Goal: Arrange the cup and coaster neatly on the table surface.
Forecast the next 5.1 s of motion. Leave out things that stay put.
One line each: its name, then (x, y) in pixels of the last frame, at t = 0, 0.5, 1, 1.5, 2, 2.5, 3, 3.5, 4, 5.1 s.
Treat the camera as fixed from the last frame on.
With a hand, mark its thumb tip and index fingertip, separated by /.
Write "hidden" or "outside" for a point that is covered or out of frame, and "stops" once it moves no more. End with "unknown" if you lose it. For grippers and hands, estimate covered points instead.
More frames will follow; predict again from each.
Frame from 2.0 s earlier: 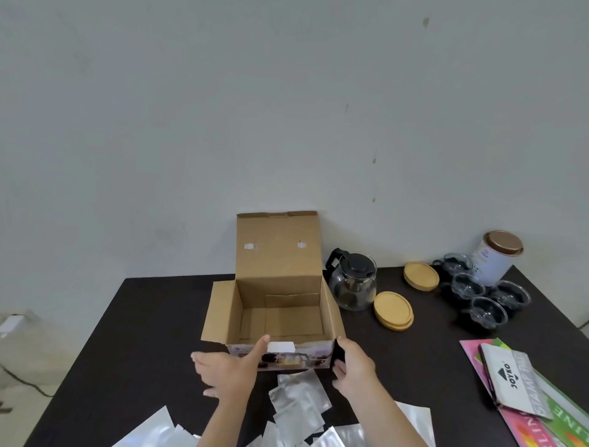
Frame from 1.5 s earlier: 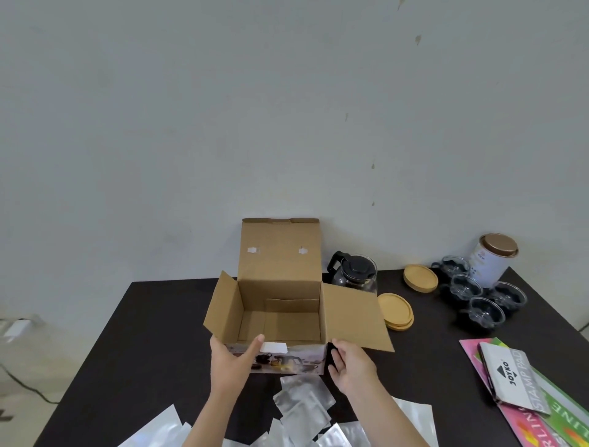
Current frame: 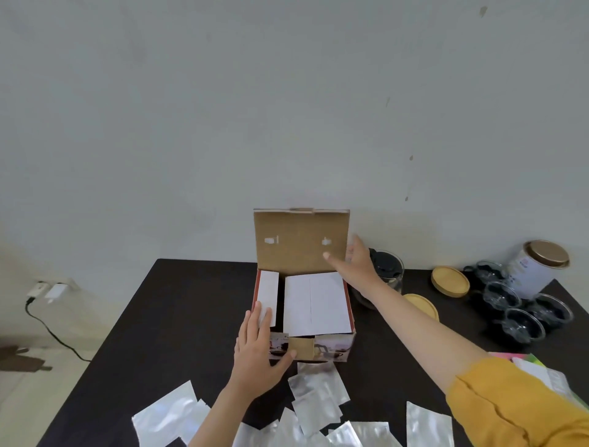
red cardboard tea set box: (304, 309) (301, 311) (300, 309) (303, 310) (302, 310) (304, 309) (303, 309) (303, 308) (303, 274) (298, 267)
left hand: (294, 347)/(268, 306) (281, 333)/(253, 301) (265, 321)/(244, 296) (260, 329)/(246, 296) (269, 318)/(249, 299) (268, 322)/(249, 299) (269, 322)/(249, 298) (268, 321)/(242, 305) (274, 280)/(262, 273) (395, 344)/(368, 322)
right hand: (321, 256)/(332, 238) (324, 336)/(338, 284) (324, 325)/(327, 292) (325, 330)/(330, 297) (326, 327)/(330, 300) (310, 342)/(308, 334) (311, 341)/(308, 338) (308, 334)/(350, 301) (309, 289)/(335, 261) (411, 319)/(424, 304)

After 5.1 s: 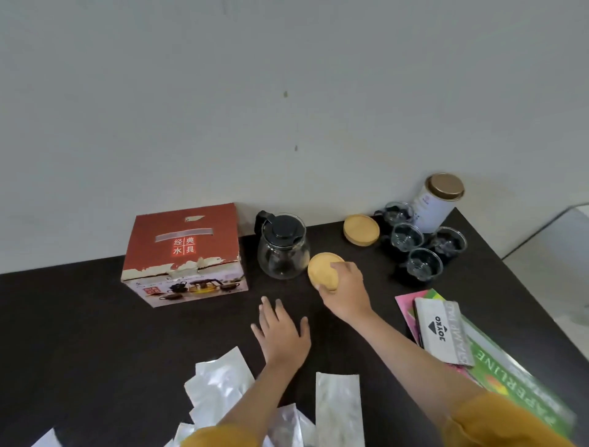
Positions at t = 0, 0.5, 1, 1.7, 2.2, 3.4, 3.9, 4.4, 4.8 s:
round wooden coaster: (326, 270) (327, 268) (371, 267) stops
round wooden coaster: (361, 229) (361, 229) (361, 229) (359, 227) (342, 229) (322, 239) stops
glass cup with black handle: (396, 216) (396, 216) (396, 216) (396, 216) (396, 216) (392, 214) (384, 208) (324, 231) (325, 232)
right hand: (318, 284)/(331, 264) (318, 288)/(338, 250) (368, 289)/(371, 250) (350, 239)/(362, 217) (332, 243)/(347, 217) (381, 219)/(399, 212) (379, 220)/(391, 202) (325, 244)/(321, 214) (325, 248)/(326, 212)

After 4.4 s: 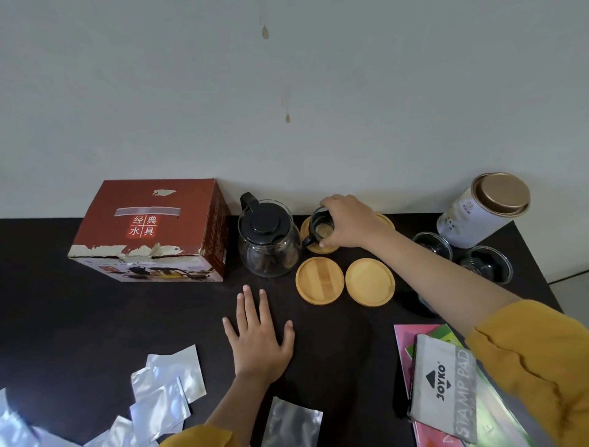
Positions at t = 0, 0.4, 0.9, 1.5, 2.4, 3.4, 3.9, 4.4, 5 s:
glass cup with black handle: (431, 248) (431, 248) (424, 249) (394, 231) (376, 227) stops
glass cup with black handle: (431, 300) (431, 300) (431, 300) (431, 300) (431, 300) (425, 287) (332, 276) (323, 274) (323, 274)
right hand: (318, 245)/(323, 205) (316, 250)/(329, 205) (403, 261)/(431, 239) (384, 250)/(400, 218) (380, 281)/(395, 244) (399, 293)/(433, 282) (316, 291)/(340, 262) (334, 294)/(371, 262) (457, 269)/(498, 277)

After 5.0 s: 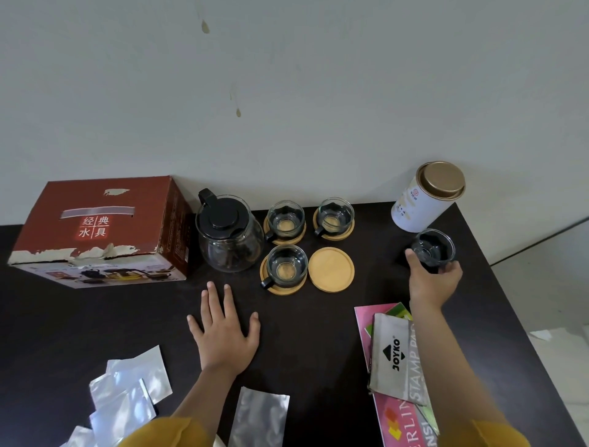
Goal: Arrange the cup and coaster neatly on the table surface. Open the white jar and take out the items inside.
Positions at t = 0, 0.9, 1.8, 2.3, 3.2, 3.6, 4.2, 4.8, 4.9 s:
glass cup with black handle: (432, 251) (340, 262) (334, 262) stops
white cylindrical jar: (424, 199) (424, 199) (424, 199) (422, 199) (396, 201) stops
round bronze jar lid: (443, 180) (443, 180) (443, 180) (440, 177) (398, 263) stops
bunch of silvery white packaging bags: (126, 406) (126, 406) (126, 406) (126, 406) (126, 406) (126, 406) (126, 406) outside outside
left hand: (255, 314)/(227, 289) (255, 314)/(227, 289) (344, 277)/(318, 247) (443, 218)/(408, 186) (415, 218)/(385, 185) (423, 219)/(380, 182) (352, 290)/(305, 253) outside outside
right hand: (407, 251)/(444, 256) (324, 273)/(352, 251) (410, 237)/(435, 221) (423, 186)/(456, 164) (385, 274)/(414, 247) (379, 268)/(412, 244) (343, 346)/(373, 314) outside outside

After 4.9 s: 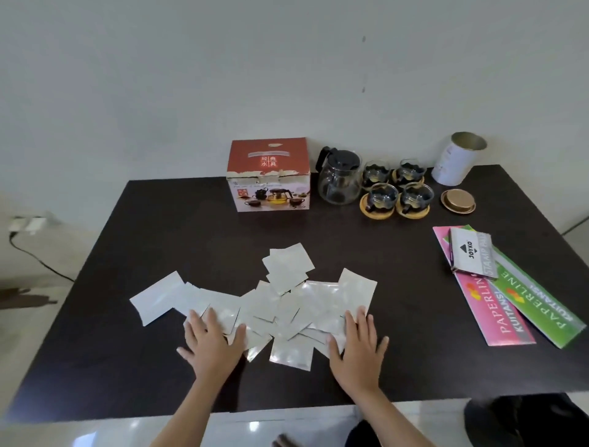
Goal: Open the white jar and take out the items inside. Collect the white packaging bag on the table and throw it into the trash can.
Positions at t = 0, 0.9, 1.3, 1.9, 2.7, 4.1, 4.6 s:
bunch of silvery white packaging bags: (283, 309) (260, 305) (265, 307) (256, 309) (261, 307) (255, 315) (249, 316)
left hand: (242, 325)/(212, 309) (236, 307)/(218, 291) (274, 360)/(237, 309) (225, 289)/(192, 278) (273, 354)/(236, 291) (247, 331)/(235, 308) (243, 335)/(228, 315)
right hand: (330, 335)/(344, 315) (273, 312)/(291, 292) (281, 265)/(296, 243) (285, 320)/(314, 301) (254, 269)/(258, 248) (263, 324)/(271, 306) (251, 329)/(256, 299)

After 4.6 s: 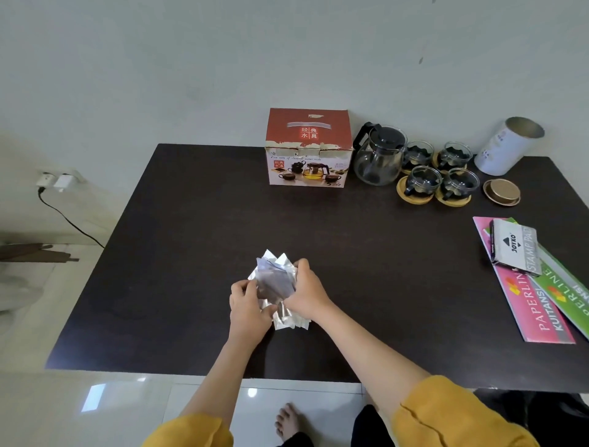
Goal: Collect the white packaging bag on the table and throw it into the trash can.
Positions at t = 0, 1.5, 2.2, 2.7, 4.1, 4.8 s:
bunch of silvery white packaging bags: (279, 288) (514, 335) outside outside (519, 432) hidden
single silvery white packaging bag: hidden hidden hidden hidden (462, 409) (447, 402)
left hand: (274, 306)/(259, 286) (519, 340)/(511, 326) outside outside (452, 413)/(450, 400) (444, 408)/(450, 395)
right hand: (284, 301)/(291, 273) (541, 340)/(546, 332) outside outside (462, 429)/(466, 429) (450, 410)/(459, 404)

